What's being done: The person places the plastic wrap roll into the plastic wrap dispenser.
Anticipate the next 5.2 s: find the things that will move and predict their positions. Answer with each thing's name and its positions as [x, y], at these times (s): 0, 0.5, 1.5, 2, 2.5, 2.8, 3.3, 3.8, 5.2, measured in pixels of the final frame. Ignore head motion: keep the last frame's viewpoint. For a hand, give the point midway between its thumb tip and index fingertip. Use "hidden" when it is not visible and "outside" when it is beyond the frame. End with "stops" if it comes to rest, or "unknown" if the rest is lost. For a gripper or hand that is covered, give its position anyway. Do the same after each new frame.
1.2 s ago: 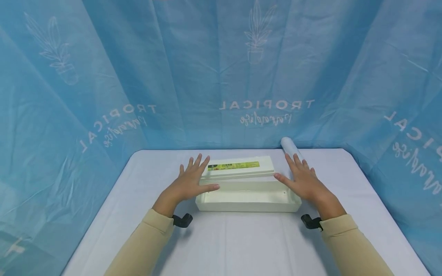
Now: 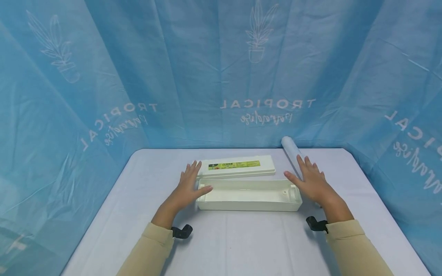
left hand: [202, 173] [201, 175] [205, 184] [206, 186] stops
right hand: [286, 164] [291, 166] [301, 171] [303, 173] [305, 175] [305, 177] stops

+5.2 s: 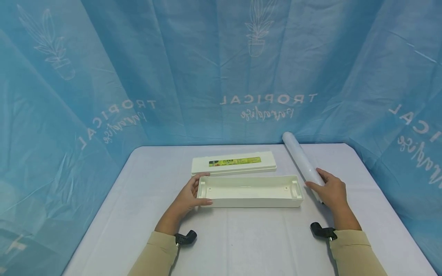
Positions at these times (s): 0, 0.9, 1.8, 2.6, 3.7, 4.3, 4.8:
plastic wrap roll: [301, 162] [302, 163] [302, 162] [301, 161] [294, 160] [287, 161] [282, 163]
right hand: [307, 175] [308, 176] [309, 176] [308, 174] [302, 172] [297, 172] [294, 174]

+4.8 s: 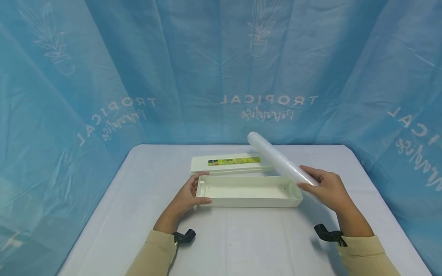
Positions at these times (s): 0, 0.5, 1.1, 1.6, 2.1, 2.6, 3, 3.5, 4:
plastic wrap roll: [282, 163] [277, 164] [271, 166] [265, 168] [262, 169] [257, 172] [253, 177] [252, 181] [250, 182]
right hand: [294, 174] [290, 175] [285, 178] [281, 179] [279, 179] [275, 181] [272, 185] [271, 187] [270, 188]

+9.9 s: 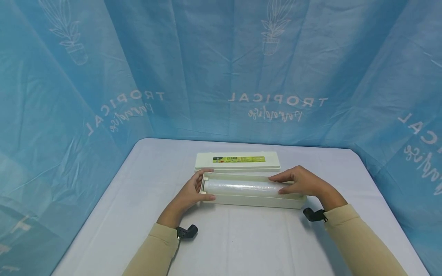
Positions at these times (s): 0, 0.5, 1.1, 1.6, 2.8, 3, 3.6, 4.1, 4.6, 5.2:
left hand: [209, 182] [209, 182] [209, 182] [209, 182] [209, 182] [209, 182] [210, 182] [210, 182] [205, 174] [198, 153]
right hand: [269, 186] [274, 184] [282, 185] [287, 183] [288, 186] stops

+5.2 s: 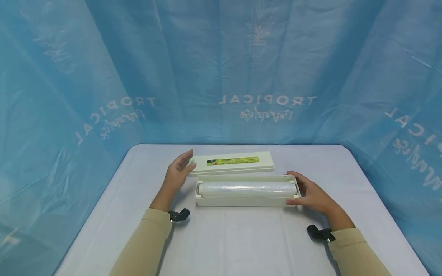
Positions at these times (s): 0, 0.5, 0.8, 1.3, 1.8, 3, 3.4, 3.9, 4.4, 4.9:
white dispenser lid with green label: [232, 162] [232, 162] [232, 162] [232, 162] [232, 161] [233, 160] [233, 159] [235, 158] [237, 156] [238, 155]
left hand: [190, 156] [196, 157] [197, 162] [198, 163] [199, 164] [199, 161] [200, 160] stops

